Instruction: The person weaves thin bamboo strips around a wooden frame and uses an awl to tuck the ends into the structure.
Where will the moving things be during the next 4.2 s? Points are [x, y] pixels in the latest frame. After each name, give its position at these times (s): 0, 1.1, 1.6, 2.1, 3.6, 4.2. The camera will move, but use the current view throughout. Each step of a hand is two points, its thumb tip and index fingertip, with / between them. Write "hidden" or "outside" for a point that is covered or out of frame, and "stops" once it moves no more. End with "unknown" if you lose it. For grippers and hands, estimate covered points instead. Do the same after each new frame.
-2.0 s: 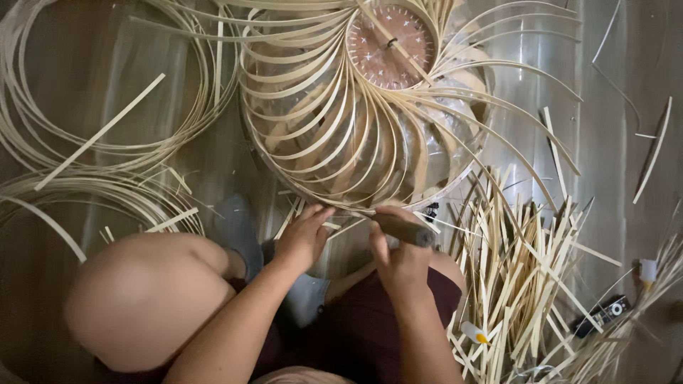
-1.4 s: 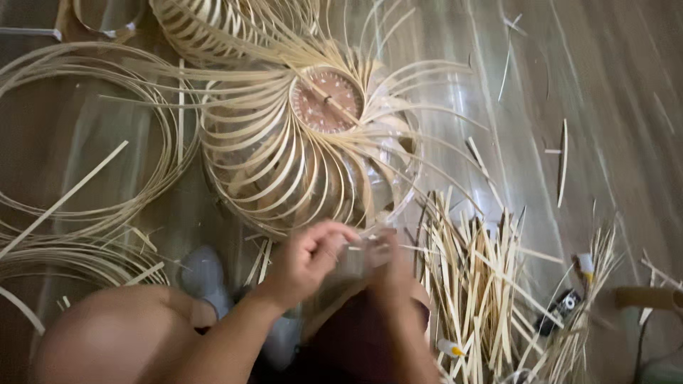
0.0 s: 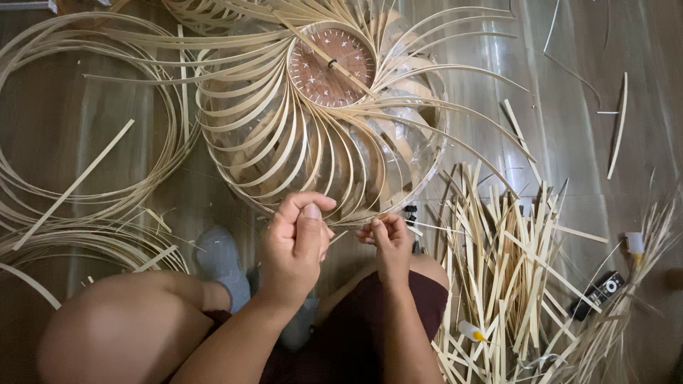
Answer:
wooden-handled awl: hidden hidden [333, 259] [405, 225] [388, 236] [380, 257]
spiral bamboo weave on round wooden frame: [322, 112] [322, 112] [322, 112] [322, 112] [334, 122] [336, 102]
left hand: [314, 209]/[331, 209] [326, 227]/[342, 225] [359, 242]/[374, 242] [364, 248]/[361, 212] [325, 253]/[298, 211] [295, 218]/[272, 198]
right hand: [378, 219]/[377, 220] [376, 221]/[373, 222] [386, 221]/[386, 216] [381, 226]/[380, 217] [409, 206]/[405, 205] [404, 251]/[386, 248]

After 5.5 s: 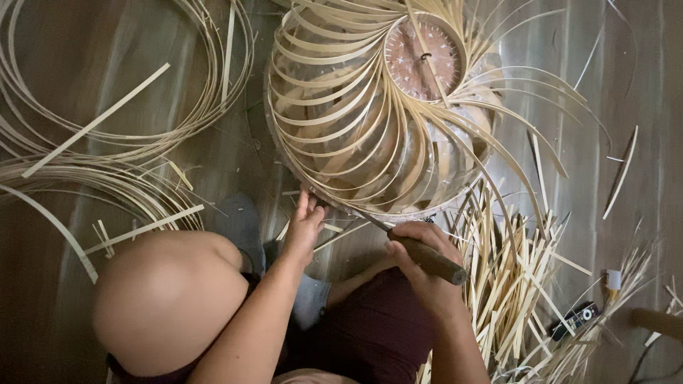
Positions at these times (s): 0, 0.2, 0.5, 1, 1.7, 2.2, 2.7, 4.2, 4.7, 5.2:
wooden-handled awl: [408, 246] [395, 236] [401, 249] [396, 218] [404, 254] [398, 206] [375, 239] [380, 257] [472, 264] [438, 248]
spiral bamboo weave on round wooden frame: [390, 101] [385, 100] [384, 102] [383, 99] [378, 114] [379, 110] [384, 104] stops
left hand: [321, 207]/[303, 183] [322, 209]/[302, 184] [322, 210]/[304, 185] [322, 208]/[302, 183] [318, 204]/[301, 177] [322, 198]/[298, 173] [410, 238]/[422, 233] [465, 286]/[459, 271] [342, 205]/[343, 182] [334, 209]/[338, 192]
right hand: [390, 245]/[398, 230] [377, 235]/[385, 221] [381, 245]/[390, 231] [375, 219]/[381, 212] [385, 249]/[395, 235] [369, 208]/[376, 197] [434, 212]/[457, 200] [381, 236]/[380, 225] [451, 246]/[446, 238] [415, 235]/[419, 227]

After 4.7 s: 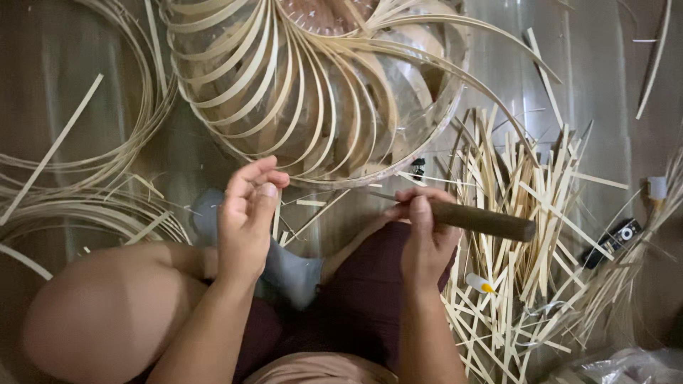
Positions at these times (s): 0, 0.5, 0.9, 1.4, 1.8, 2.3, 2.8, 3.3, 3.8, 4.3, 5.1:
wooden-handled awl: [446, 213] [406, 203] [379, 206] [342, 202] [340, 202] [331, 205] [332, 209] [318, 204] [366, 210] [294, 185] [423, 184]
left hand: [277, 183]/[277, 158] [277, 189]/[280, 169] [320, 199]/[320, 159] [376, 181]/[389, 178] [376, 185]/[388, 179] [371, 188]/[387, 182] [370, 189]/[386, 182] [359, 178]/[371, 171] [402, 195]/[420, 185] [337, 162]/[350, 145] [365, 213]/[361, 165]
right hand: [419, 198]/[414, 190] [378, 195]/[382, 185] [345, 198]/[352, 184] [452, 157]/[490, 131] [478, 134]/[496, 114] [494, 124]/[522, 101] [398, 184]/[400, 179] [369, 177]/[375, 179] [365, 180]/[368, 173] [360, 173]/[364, 176] [398, 179]/[394, 176]

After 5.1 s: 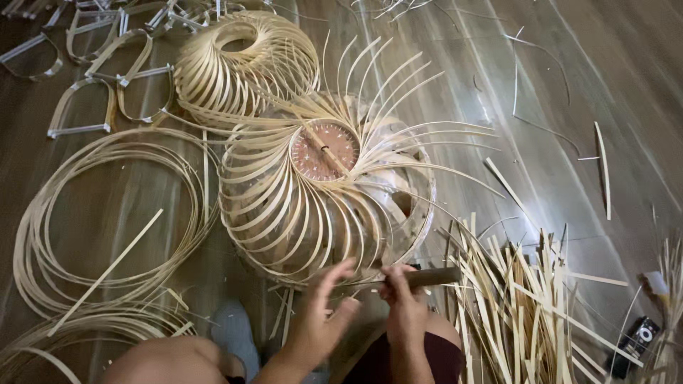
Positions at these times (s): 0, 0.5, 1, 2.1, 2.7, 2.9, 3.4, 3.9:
wooden-handled awl: [408, 278] [430, 296] [406, 296] [324, 290] [325, 293] [325, 293] [330, 295] [351, 300]
left hand: [353, 304]/[347, 264] [320, 323]/[327, 285] [327, 317]/[330, 283] [355, 278]/[367, 273] [350, 272]/[359, 263] [349, 273]/[358, 264] [355, 274]/[363, 264] [376, 282]/[385, 273]
right hand: [386, 275]/[383, 273] [410, 286]/[407, 282] [385, 291]/[393, 281] [443, 246]/[458, 237] [375, 266]/[379, 264] [375, 267]/[378, 263] [370, 268]/[376, 265] [367, 265]/[372, 263]

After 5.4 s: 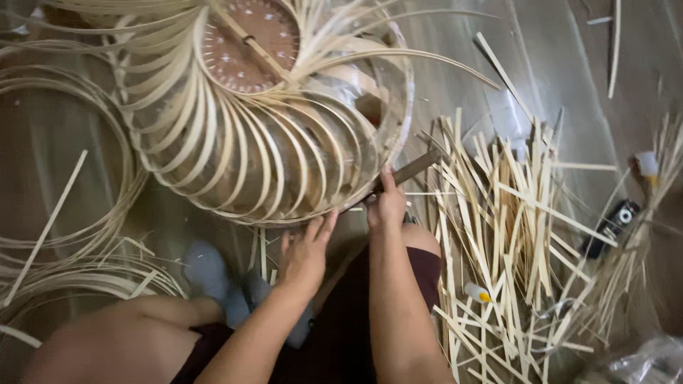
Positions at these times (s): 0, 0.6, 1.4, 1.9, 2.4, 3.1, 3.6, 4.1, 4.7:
wooden-handled awl: [391, 181] [361, 241] [331, 241] [331, 245] [321, 233] [280, 264] [231, 297] [214, 306] [207, 311]
spiral bamboo weave on round wooden frame: [265, 94] [245, 104] [254, 122] [253, 123] [258, 113] [237, 112] stops
left hand: [316, 244]/[331, 209] [256, 255]/[254, 230] [256, 251]/[249, 226] [257, 250]/[250, 225] [259, 255]/[256, 225] [287, 296]/[302, 271] [258, 268]/[270, 256] [251, 284]/[269, 268] [239, 271]/[246, 261]
right hand: [387, 171]/[384, 166] [353, 233]/[348, 231] [300, 237]/[310, 229] [300, 235]/[309, 229] [285, 227]/[297, 228] [273, 239]/[278, 231] [400, 180]/[431, 150] [398, 171]/[409, 152] [323, 227]/[324, 225]

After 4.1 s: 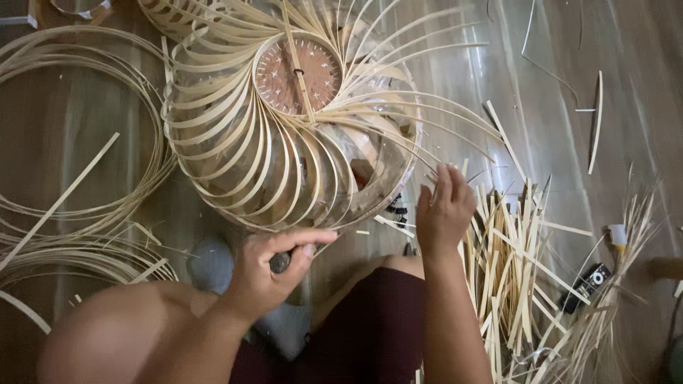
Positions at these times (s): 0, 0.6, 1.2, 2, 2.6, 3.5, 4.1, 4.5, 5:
wooden-handled awl: [280, 261] [282, 260] [271, 253] [298, 262] [318, 264] [397, 244] [377, 237] [361, 234] [333, 241]
left hand: [311, 249]/[330, 237] [308, 234]/[319, 224] [298, 225]/[309, 213] [327, 238]/[341, 228] [346, 249]/[360, 239] [277, 226]/[282, 208] [280, 219]/[286, 203] [366, 267]/[373, 217] [360, 219]/[369, 216]
right hand: [427, 184]/[441, 168] [350, 226]/[351, 224] [343, 218]/[346, 216] [337, 219]/[342, 218] [342, 210]/[347, 210] [374, 238]/[379, 227] [350, 235]/[358, 222] [345, 222]/[351, 211] [420, 192]/[437, 174]

